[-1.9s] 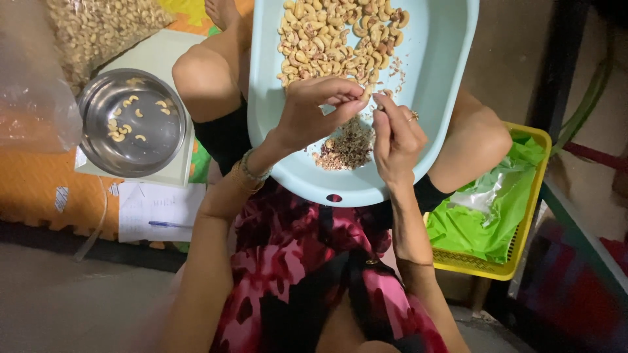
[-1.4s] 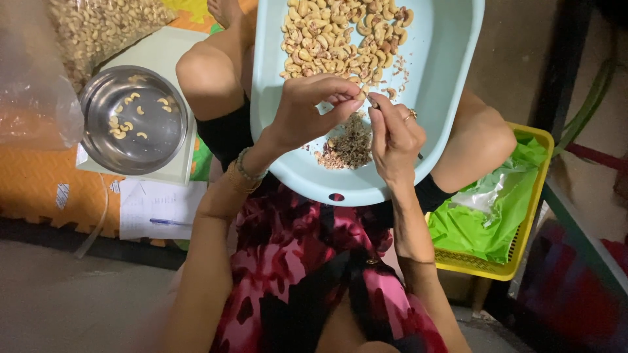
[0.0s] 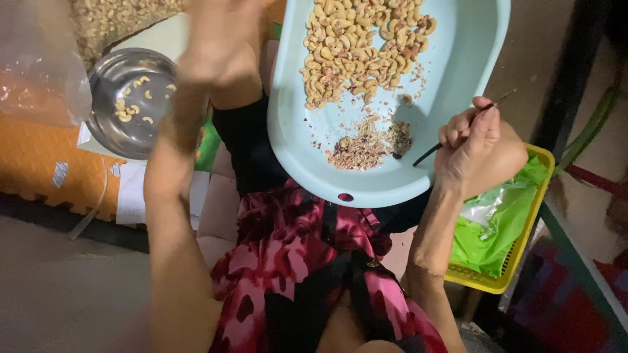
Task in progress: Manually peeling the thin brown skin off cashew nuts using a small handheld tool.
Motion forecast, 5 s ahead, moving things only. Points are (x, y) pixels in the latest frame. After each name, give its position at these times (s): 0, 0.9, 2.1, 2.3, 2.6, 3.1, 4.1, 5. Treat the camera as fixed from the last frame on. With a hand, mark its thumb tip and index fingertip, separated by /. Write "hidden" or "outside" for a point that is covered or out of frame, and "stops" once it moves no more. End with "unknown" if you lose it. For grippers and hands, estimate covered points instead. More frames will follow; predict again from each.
small black-handled peeling knife: (465, 127) (451, 129) (426, 95) (427, 101) (426, 105) (424, 113) (402, 117) (406, 112)
cashew nut: hidden hidden (395, 91) (394, 98) (392, 104) (388, 104) (383, 99) (381, 97)
left hand: (249, 11)/outside (338, 7)/(327, 14) (384, 97)/(400, 87) (380, 109)/(405, 92) (378, 109)/(401, 98) (377, 119)/(399, 98) (374, 118)/(395, 89) (378, 116)/(390, 88)
right hand: (494, 111)/(480, 104) (482, 105)/(469, 99) (407, 97)/(412, 85) (407, 103)/(411, 93) (404, 108)/(409, 100) (404, 111)/(406, 97) (394, 115)/(393, 103) (403, 111)/(395, 100)

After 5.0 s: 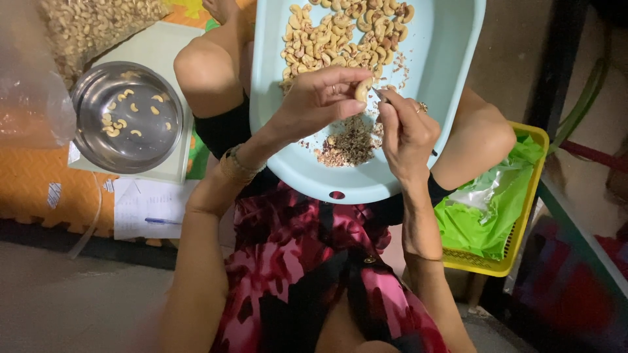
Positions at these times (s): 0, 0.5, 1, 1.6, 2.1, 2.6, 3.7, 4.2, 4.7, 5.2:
small black-handled peeling knife: (389, 104) (386, 108) (383, 110) (381, 111) (406, 104) (428, 109) (439, 110) (437, 110) (431, 114) (399, 74)
cashew nut: (362, 90) (359, 92) (359, 95) (357, 94) (355, 95) (167, 33) hidden hidden hidden hidden
cashew nut: hidden hidden hidden hidden hidden hidden hidden hidden (341, 24) (367, 58)
left hand: (360, 110)/(371, 80) (358, 111)/(367, 81) (349, 102)/(367, 92) (345, 97)/(363, 85) (353, 115)/(366, 88) (187, 56)/(171, 36) (295, 21)/(303, 13) (307, 8)/(309, 10) (338, 38)/(343, 17) (358, 76)/(372, 54)
right hand: (385, 103)/(377, 92) (374, 104)/(372, 91) (379, 109)/(371, 99) (375, 108)/(372, 95) (401, 100)/(392, 89) (426, 111)/(418, 94) (446, 91)/(435, 78) (441, 92)/(432, 78) (435, 92)/(424, 79) (383, 75)/(387, 52)

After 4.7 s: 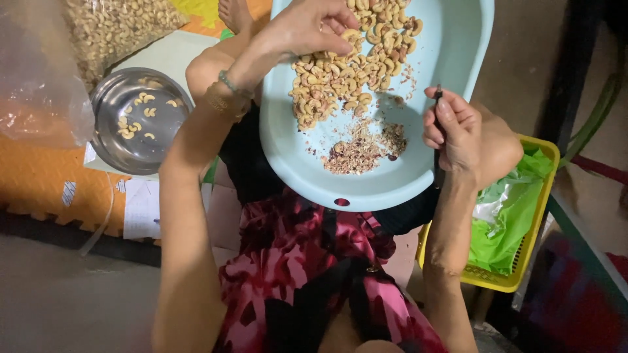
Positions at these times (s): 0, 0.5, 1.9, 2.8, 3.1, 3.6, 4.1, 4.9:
small black-handled peeling knife: (438, 126) (405, 86) (398, 91) (402, 103) (410, 106) (403, 105) (420, 108) (405, 107)
cashew nut: (350, 37) (374, 70) (378, 71) (377, 75) stops
left hand: (348, 50)/(352, 30) (366, 87)/(379, 67) (366, 88)/(385, 64) (374, 90)/(384, 67) (373, 94)/(384, 70) (375, 94)/(383, 67) (374, 97)/(385, 72) (369, 93)/(383, 73)
right hand: (441, 104)/(431, 91) (390, 87)/(394, 65) (393, 93)/(385, 79) (390, 93)/(392, 77) (398, 88)/(400, 75) (388, 95)/(392, 80) (403, 89)/(406, 74) (393, 91)/(394, 79)

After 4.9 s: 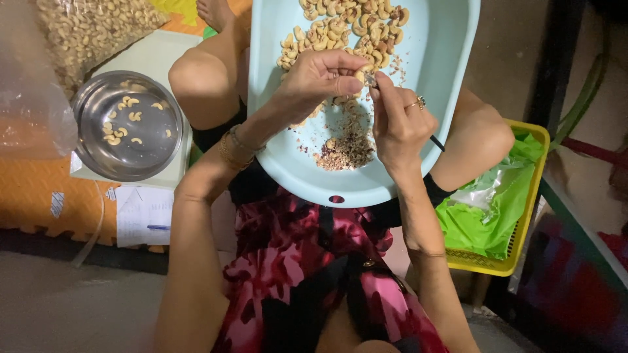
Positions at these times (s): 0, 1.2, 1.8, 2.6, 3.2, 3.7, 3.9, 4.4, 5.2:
small black-handled peeling knife: (392, 101) (385, 92) (389, 100) (411, 94) (397, 102) (414, 93) (411, 100) (391, 101) (397, 103)
left hand: (356, 89)/(369, 68) (349, 82)/(370, 67) (350, 84)/(367, 68) (348, 88)/(365, 74) (348, 84)/(365, 75) (347, 93)/(364, 76) (350, 91)/(364, 68) (349, 87)/(364, 71) (361, 103)/(363, 75)
right hand: (380, 85)/(380, 73) (381, 90)/(377, 75) (374, 91)/(374, 78) (390, 81)/(396, 68) (381, 85)/(381, 76) (396, 77)/(401, 65) (389, 85)/(394, 71) (373, 90)/(376, 78) (379, 94)/(379, 80)

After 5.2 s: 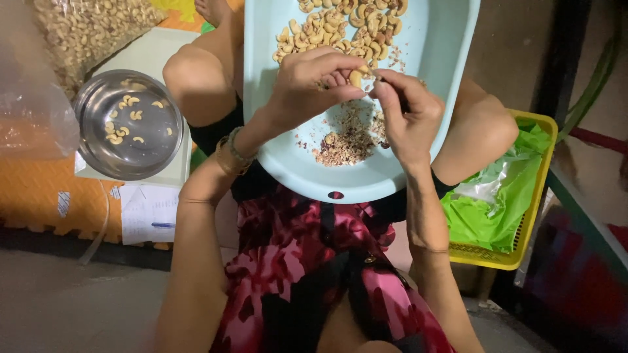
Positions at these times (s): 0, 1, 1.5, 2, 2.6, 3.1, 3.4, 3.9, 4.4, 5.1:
small black-handled peeling knife: (398, 95) (455, 92) (445, 90) (443, 91) (441, 89) (418, 86) (397, 48) (401, 54) (381, 76) (387, 81)
cashew nut: (357, 76) (135, 85) hidden hidden hidden hidden hidden hidden hidden hidden
cashew nut: hidden hidden hidden hidden hidden (348, 26) (366, 42) (366, 52) (359, 43) (360, 47)
left hand: (360, 95)/(362, 66) (142, 89)/(136, 82) (216, 9)/(217, 7) unknown
right hand: (379, 86)/(380, 71) (476, 59)/(462, 63) (454, 60)/(442, 64) (447, 64)/(436, 67) (441, 66)/(431, 67) (404, 65)/(401, 59) (373, 51)/(378, 29) (373, 53)/(377, 59) (370, 72)/(367, 61) (370, 70)/(371, 59)

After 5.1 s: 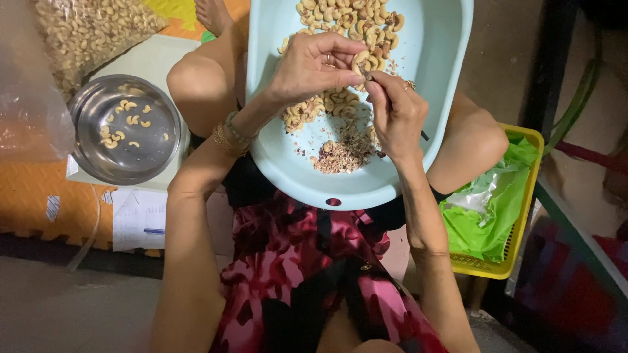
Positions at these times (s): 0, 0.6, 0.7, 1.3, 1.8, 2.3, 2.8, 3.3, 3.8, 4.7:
small black-handled peeling knife: (385, 94) (402, 86) (400, 87) (381, 91) (385, 93) (392, 89) (386, 88) (402, 85) (383, 89) (384, 89)
right hand: (369, 84)/(370, 73) (388, 69)/(391, 58) (384, 74)/(387, 62) (371, 85)/(369, 76) (371, 84)/(371, 74) (379, 73)/(383, 64) (373, 78)/(374, 68) (388, 66)/(392, 58) (372, 82)/(373, 72) (377, 83)/(375, 71)

